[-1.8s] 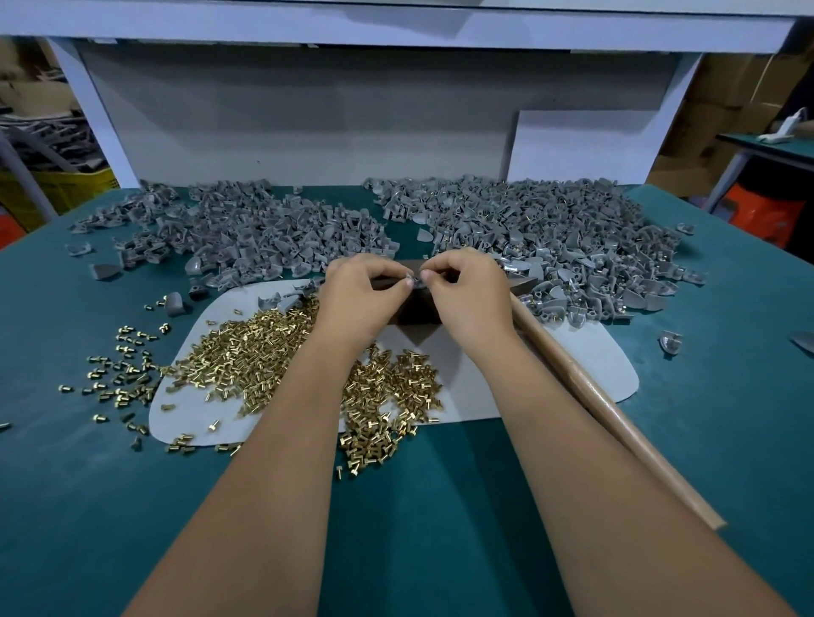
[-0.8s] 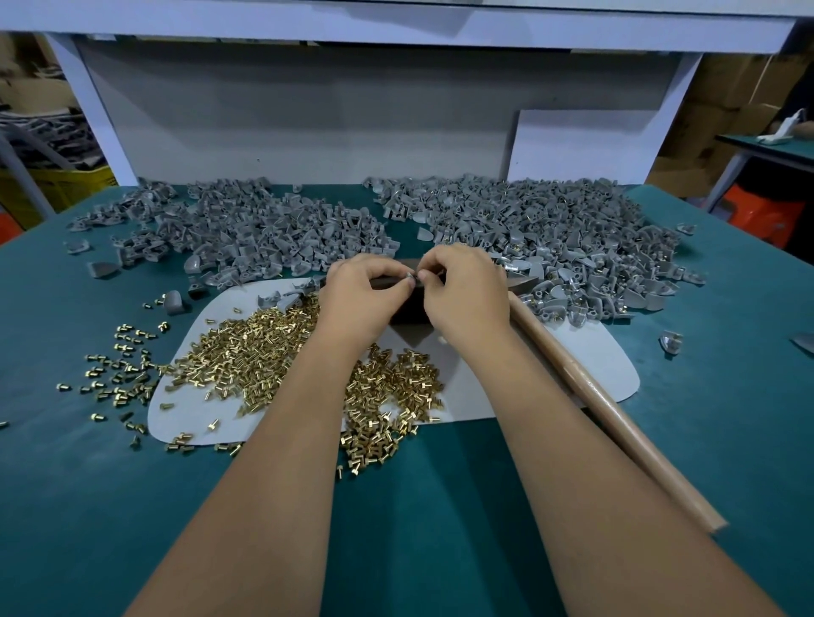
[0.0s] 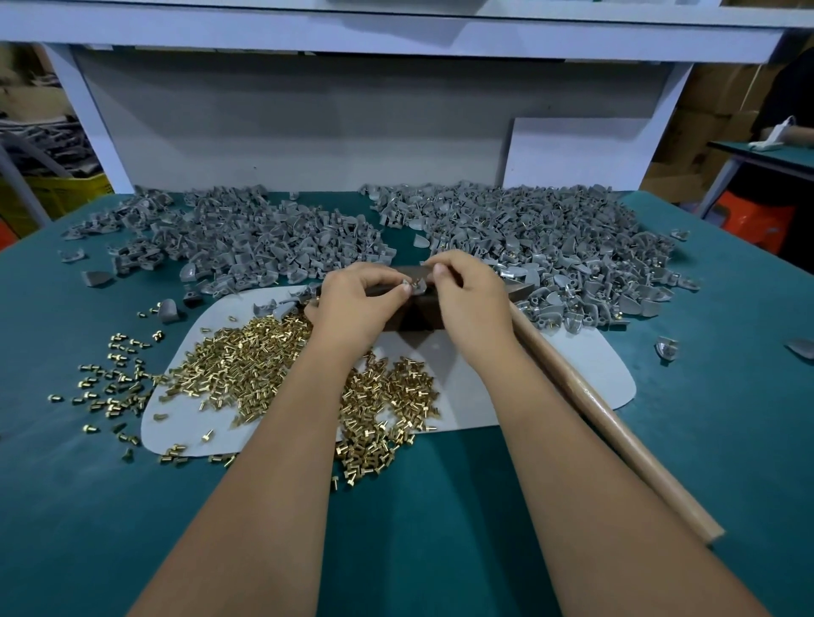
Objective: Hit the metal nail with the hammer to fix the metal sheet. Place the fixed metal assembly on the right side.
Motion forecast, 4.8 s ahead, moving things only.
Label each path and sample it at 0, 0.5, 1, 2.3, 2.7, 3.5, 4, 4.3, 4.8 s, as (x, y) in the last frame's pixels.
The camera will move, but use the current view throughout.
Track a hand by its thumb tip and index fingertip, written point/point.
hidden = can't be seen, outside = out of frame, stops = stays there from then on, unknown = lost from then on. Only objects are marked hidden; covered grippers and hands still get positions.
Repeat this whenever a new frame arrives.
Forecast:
wooden-handled hammer: (576, 385) (576, 385) (576, 385) (576, 385) (576, 385) (576, 385) (571, 379) (571, 376) (558, 315)
right hand: (436, 265)/(419, 266) (418, 279)/(413, 285) (419, 276)/(418, 287) (419, 278)/(413, 286) (430, 268)/(417, 274) (432, 265)/(421, 260) (525, 326)/(548, 344) (526, 317)/(546, 328) (510, 275)/(518, 262)

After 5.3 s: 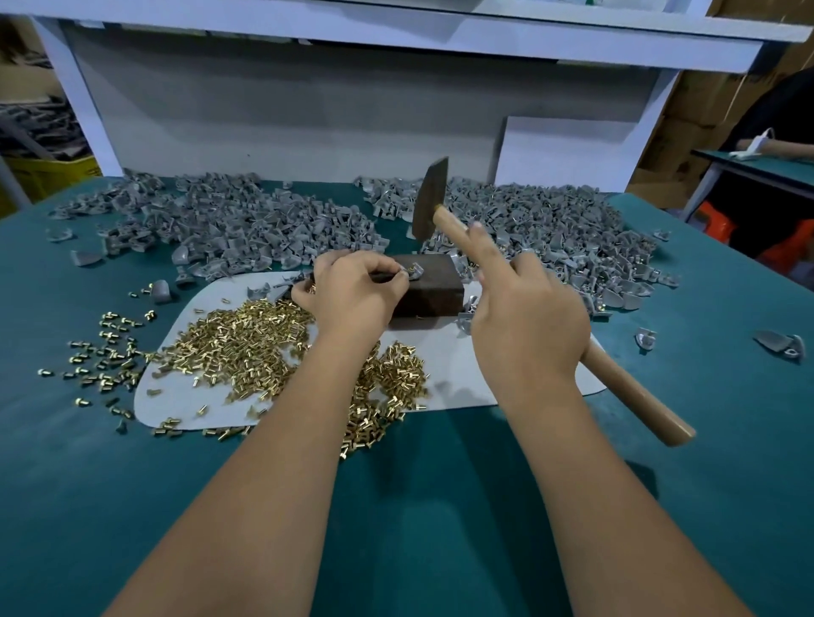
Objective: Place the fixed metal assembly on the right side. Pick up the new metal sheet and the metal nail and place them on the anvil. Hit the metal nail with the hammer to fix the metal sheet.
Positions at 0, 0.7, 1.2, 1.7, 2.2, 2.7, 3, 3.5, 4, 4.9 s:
wooden-handled hammer: (534, 309) (526, 319) (528, 324) (535, 308) (530, 325) (533, 316) (534, 313) (554, 324) (571, 359) (564, 363)
small grey metal sheet piece: (413, 271) (414, 271) (414, 271) (414, 270) (413, 273) (414, 270) (413, 269) (411, 269) (412, 273) (430, 255)
left hand: (406, 271)/(403, 274) (407, 272)/(405, 278) (407, 272)/(406, 277) (403, 270)/(403, 274) (404, 266)/(404, 274) (404, 267)/(403, 272) (402, 268)/(402, 271) (399, 269)/(403, 277) (401, 268)/(406, 279) (428, 258)/(429, 246)
right hand: (496, 293)/(484, 229) (481, 299)/(473, 234) (479, 294)/(473, 230) (493, 288)/(490, 222) (481, 293)/(470, 232) (487, 287)/(479, 221) (488, 289)/(484, 222) (509, 291)/(516, 234) (535, 319)/(532, 318) (431, 233)/(431, 251)

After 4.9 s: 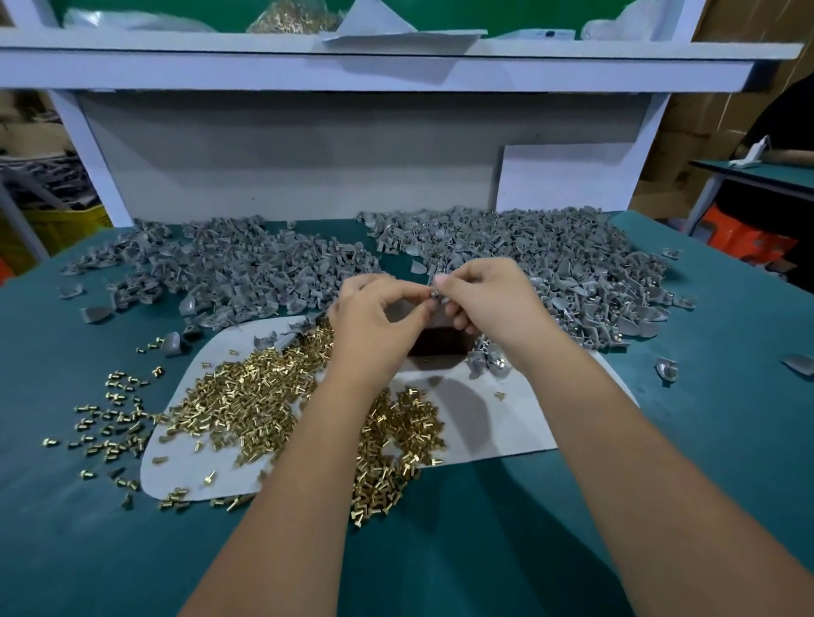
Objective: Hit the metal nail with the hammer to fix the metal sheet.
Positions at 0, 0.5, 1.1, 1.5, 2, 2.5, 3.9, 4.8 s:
small grey metal sheet piece: hidden hidden hidden (299, 292) (426, 309) (414, 311) stops
small brass nail: hidden hidden hidden hidden (433, 300) hidden hidden (419, 311)
left hand: (435, 299)/(435, 287) (333, 298)/(352, 270) (280, 313)/(291, 303) (297, 298)/(306, 276) (417, 299)/(426, 303) (402, 296)/(404, 296) (409, 313)/(412, 320) (416, 308)/(414, 313)
right hand: (436, 273)/(437, 291) (404, 307)/(398, 286) (328, 398)/(323, 401) (326, 365)/(330, 370) (438, 298)/(429, 291) (449, 302)/(444, 283) (427, 307)/(410, 273) (419, 305)/(416, 311)

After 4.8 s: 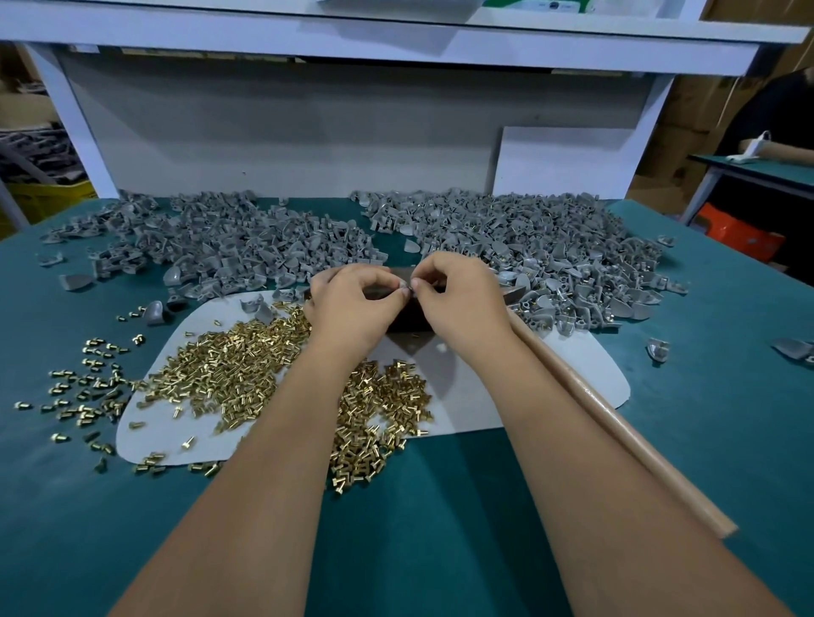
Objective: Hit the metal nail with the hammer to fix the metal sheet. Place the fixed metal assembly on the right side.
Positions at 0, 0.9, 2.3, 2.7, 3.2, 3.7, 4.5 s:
wooden-handled hammer: (572, 383) (572, 383) (572, 383) (567, 379) (567, 321) (545, 327) (538, 332)
right hand: (411, 280)/(407, 285) (416, 278)/(411, 285) (469, 284)/(451, 272) (537, 346)/(544, 332) (525, 299)/(526, 231) (500, 316)/(484, 245) (492, 311)/(495, 234)

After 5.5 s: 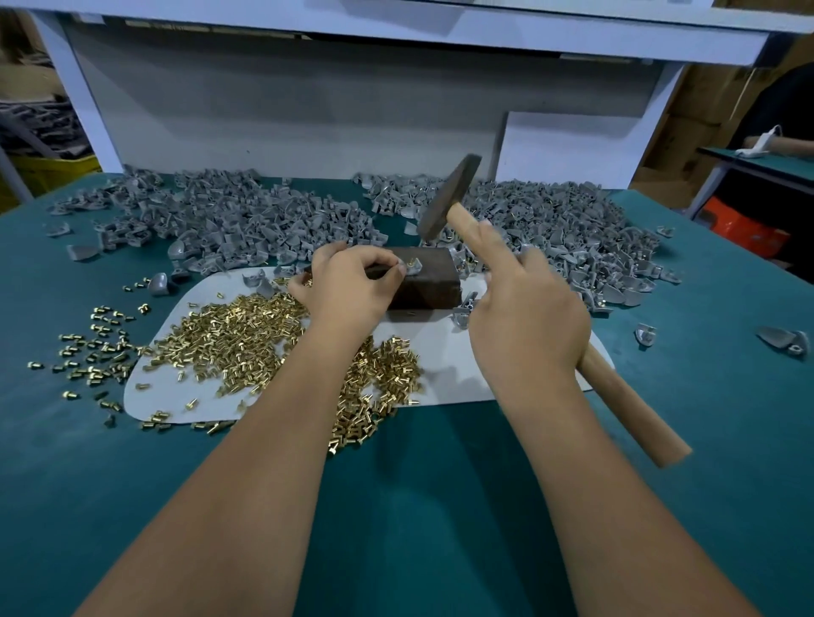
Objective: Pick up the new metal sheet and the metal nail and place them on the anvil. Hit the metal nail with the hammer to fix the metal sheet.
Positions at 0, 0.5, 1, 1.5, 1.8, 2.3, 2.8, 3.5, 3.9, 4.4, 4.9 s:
wooden-handled hammer: (542, 312) (533, 313) (527, 319) (522, 315) (532, 330) (538, 315) (533, 310) (556, 346) (560, 354) stops
right hand: (496, 285)/(492, 210) (490, 291)/(465, 226) (484, 297)/(465, 225) (481, 293)/(475, 213) (484, 297)/(468, 225) (491, 294)/(475, 213) (494, 296)/(484, 215) (524, 318)/(527, 305) (421, 245)/(414, 240) (415, 250)/(414, 258) (415, 256)/(413, 258)

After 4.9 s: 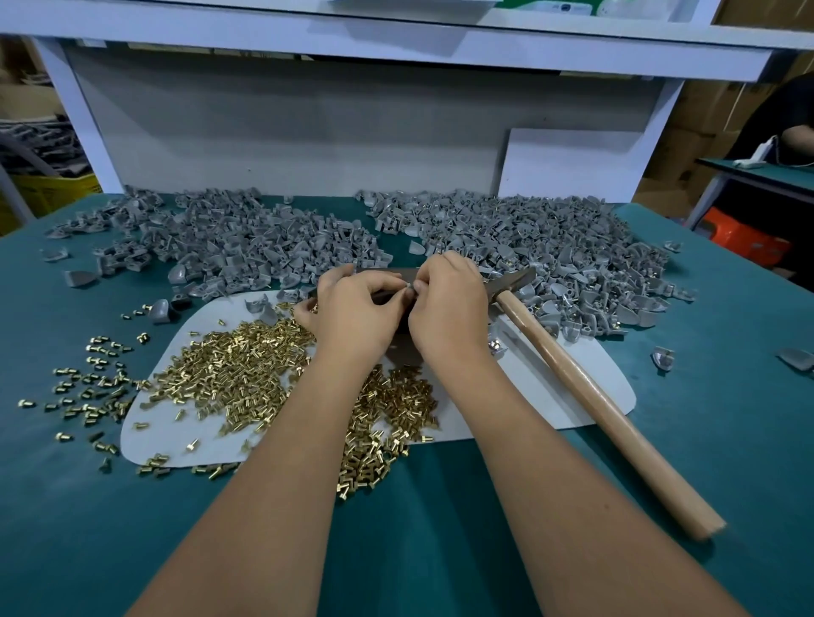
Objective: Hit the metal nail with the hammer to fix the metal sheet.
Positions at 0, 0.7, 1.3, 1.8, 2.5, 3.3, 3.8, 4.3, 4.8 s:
wooden-handled hammer: (576, 379) (576, 379) (584, 324) (581, 312) (594, 292) (577, 328) (574, 338) (577, 362) (579, 369)
right hand: (423, 281)/(421, 282) (551, 297)/(565, 321) (548, 285)/(566, 283) (516, 270)/(496, 220) (530, 264)/(506, 194) (515, 293)/(485, 231) (543, 301)/(531, 276) (543, 326)/(538, 327) (413, 275)/(403, 278)

